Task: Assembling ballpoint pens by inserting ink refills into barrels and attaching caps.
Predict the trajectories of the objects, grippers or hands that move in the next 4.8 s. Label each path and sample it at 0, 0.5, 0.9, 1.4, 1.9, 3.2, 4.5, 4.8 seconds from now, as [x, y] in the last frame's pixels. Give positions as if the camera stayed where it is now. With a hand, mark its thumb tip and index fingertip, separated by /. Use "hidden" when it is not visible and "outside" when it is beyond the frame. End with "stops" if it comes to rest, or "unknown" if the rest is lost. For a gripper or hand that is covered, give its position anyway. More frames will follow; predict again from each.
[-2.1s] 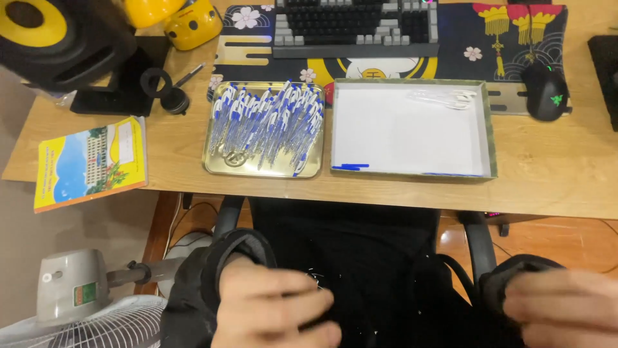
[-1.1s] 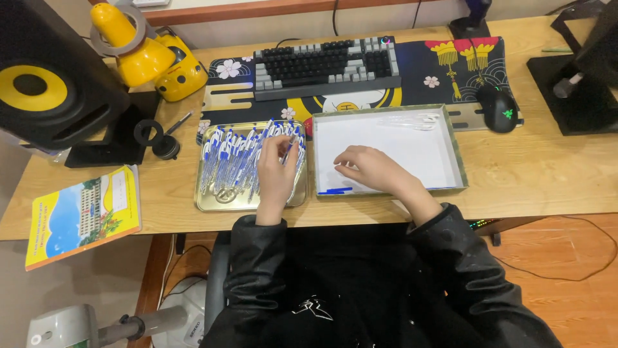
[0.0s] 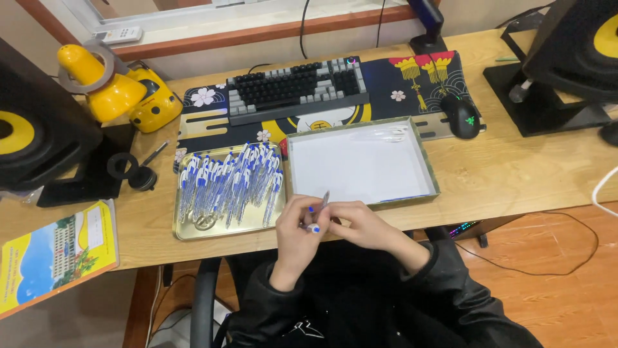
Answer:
blue and white ballpoint pen: [320, 211] [311, 220] [348, 182] [363, 182] [383, 200] [382, 228] [383, 240] [386, 217]
clear pen barrel with white clip: [309, 227] [288, 215] [300, 207] [301, 191] [312, 191] [337, 203] [330, 213] [308, 209]
blue pen plunger cap: hidden hidden hidden hidden hidden hidden [344, 210] [342, 187]
left hand: [327, 208]/[323, 201] [302, 200]/[293, 176] [290, 193]/[303, 190] [274, 189]/[273, 181] [285, 191]/[283, 180] [329, 203]/[333, 192] [343, 212]/[342, 202] [297, 198]/[295, 192]
right hand: [321, 225]/[316, 225] [318, 232]/[310, 225] [352, 193]/[340, 190] [355, 208]/[352, 183] [380, 202]/[378, 194] [342, 210]/[343, 203] [345, 208]/[347, 208] [351, 190]/[351, 186]

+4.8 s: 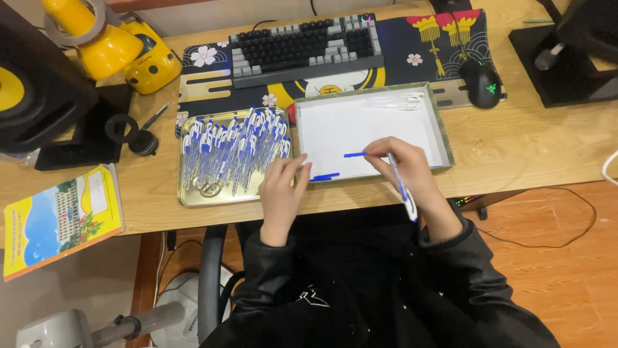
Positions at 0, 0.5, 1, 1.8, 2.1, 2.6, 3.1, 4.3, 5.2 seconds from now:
blue and white ballpoint pen: [402, 187] [347, 181] [378, 180] [405, 167] [455, 116] [402, 117] [378, 145] [310, 119] [327, 150]
clear pen barrel with white clip: [318, 176] [280, 169] [332, 144] [363, 114] [411, 56] [398, 91] [392, 108] stops
blue pen plunger cap: [355, 155] [327, 174] stops
thin blue ink refill: hidden hidden hidden [342, 156] [326, 147] [320, 142] [322, 143] [287, 150] [284, 142]
left hand: [309, 165]/[306, 159] [286, 160]/[286, 153] [315, 173]/[311, 165] [338, 172]/[337, 163] [319, 166]/[319, 157] [315, 162]/[317, 157] [313, 163]/[311, 157] [288, 167]/[287, 161] [285, 164]/[284, 159]
right hand: [366, 158]/[367, 153] [326, 171]/[326, 168] [344, 158]/[327, 157] [354, 125]/[356, 119] [405, 65]/[408, 61] [403, 97]/[402, 99] [338, 126]/[325, 121] [313, 120]/[305, 110] [289, 136]/[278, 127]

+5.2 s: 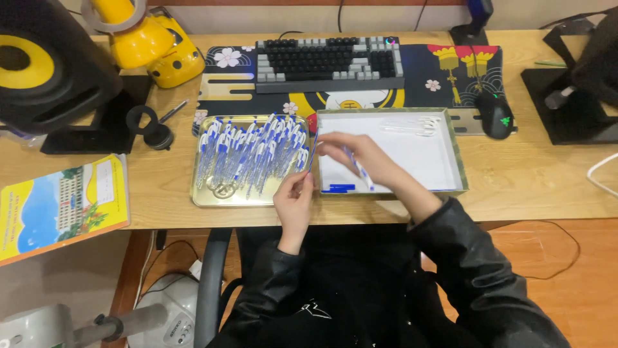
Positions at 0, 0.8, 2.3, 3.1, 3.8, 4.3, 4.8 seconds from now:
blue and white ballpoint pen: [358, 167] [449, 197] [423, 231] [423, 215] [410, 209] [412, 232] [400, 188]
clear pen barrel with white clip: hidden hidden [381, 199] [365, 180] [359, 178] [369, 197] [325, 179]
blue pen plunger cap: hidden hidden hidden hidden hidden [381, 197] [375, 157]
thin blue ink refill: [313, 155] [431, 189] [443, 190] [443, 190] [443, 190] [443, 190] hidden
left hand: [310, 176]/[309, 171] [297, 169]/[289, 162] [376, 207]/[381, 192] [350, 180]/[356, 168] [351, 180]/[355, 168] [377, 197]/[376, 189] [329, 178]/[327, 172]
right hand: [323, 149]/[312, 139] [435, 188]/[427, 186] [388, 195]/[380, 186] [375, 191]/[376, 184] [368, 183]/[367, 178] [378, 197]/[379, 190] [373, 160]/[371, 155]

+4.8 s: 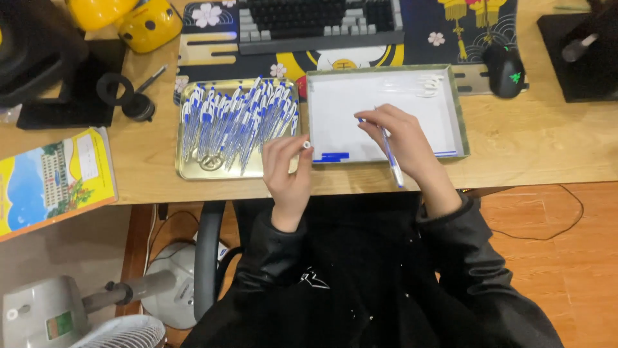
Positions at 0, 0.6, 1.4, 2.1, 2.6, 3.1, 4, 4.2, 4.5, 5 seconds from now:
blue and white ballpoint pen: [389, 153] [357, 151] [347, 157] [345, 152] [367, 157] [390, 144] [417, 114] [410, 107] [404, 128] [326, 89]
clear pen barrel with white clip: [306, 146] [275, 138] [293, 141] [297, 144] [328, 122] [352, 100] [394, 99] [402, 99] [414, 99] [414, 99]
blue pen plunger cap: [362, 120] [330, 151] [324, 148] [326, 150] [322, 149] hidden hidden hidden hidden hidden
thin blue ink refill: hidden hidden hidden hidden hidden [339, 134] [331, 120] [330, 116] [334, 114] [309, 111]
left hand: [310, 145]/[308, 138] [278, 139]/[274, 127] [273, 140]/[269, 137] [275, 142]/[270, 138] [291, 136]/[287, 137] [339, 145]/[340, 135] [326, 140]/[329, 131] [326, 139]/[329, 131] [325, 140]/[328, 133] [307, 139]/[308, 133]
right hand: [361, 123]/[357, 118] [323, 136]/[318, 135] [317, 142]/[312, 143] [337, 140]/[333, 137] [327, 129]/[326, 127] [348, 111]/[351, 106] [417, 90]/[417, 87] [408, 88]/[410, 84] [363, 103]/[351, 96] [331, 88]/[330, 87]

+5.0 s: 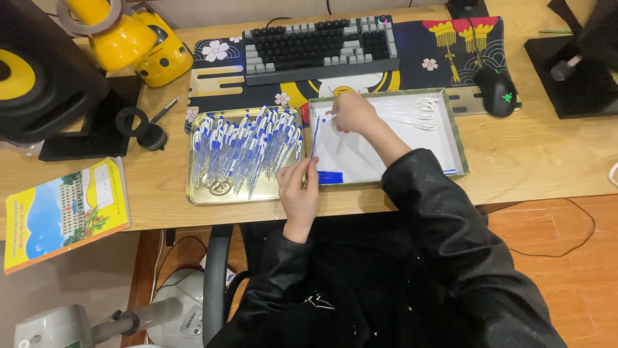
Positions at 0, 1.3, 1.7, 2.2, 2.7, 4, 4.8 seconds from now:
blue and white ballpoint pen: [329, 117] [347, 130] [370, 187] [441, 180] [450, 161] [417, 217] [448, 197]
clear pen barrel with white clip: hidden hidden hidden hidden hidden [373, 199] [376, 170]
thin blue ink refill: [315, 138] [324, 158] [332, 157] [426, 176] [435, 177] [435, 177] hidden
left hand: [313, 164]/[314, 159] [320, 169]/[323, 163] [328, 171]/[331, 165] [288, 156]/[284, 150] [283, 156]/[277, 148] [375, 204]/[382, 190] [364, 164]/[364, 153]
right hand: [335, 116]/[334, 114] [324, 122]/[308, 128] [331, 163]/[324, 158] [433, 171]/[427, 171] [428, 152]/[422, 153] [380, 194]/[374, 190] [406, 176]/[404, 169]

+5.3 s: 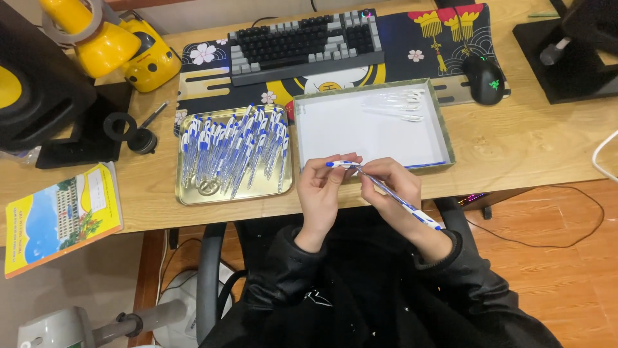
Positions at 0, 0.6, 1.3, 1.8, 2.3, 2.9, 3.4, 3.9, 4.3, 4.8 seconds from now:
blue and white ballpoint pen: [404, 202] [407, 198] [418, 191] [328, 175] [333, 175] [342, 177] [376, 140] [391, 105] [398, 117] [401, 127]
clear pen barrel with white clip: [351, 166] [351, 168] hidden hidden [283, 172] [325, 137] [346, 83] [361, 69] hidden hidden
blue pen plunger cap: hidden hidden [370, 159] [316, 162] [315, 167] [321, 164] stops
thin blue ink refill: hidden hidden hidden hidden hidden hidden [334, 145] [316, 141] stops
left hand: [342, 166]/[341, 157] [348, 169]/[343, 162] [331, 172]/[335, 161] [292, 163]/[297, 152] [275, 166]/[272, 159] [295, 154]/[298, 147] [330, 166]/[331, 159] [309, 163]/[308, 156] stops
right hand: [361, 175]/[363, 171] [363, 175]/[363, 171] [378, 159]/[384, 159] [318, 163]/[316, 157] [312, 158]/[309, 153] [312, 145]/[309, 134] [337, 94]/[339, 88] [370, 85]/[371, 75] [396, 99]/[394, 95] [393, 112]/[392, 104]

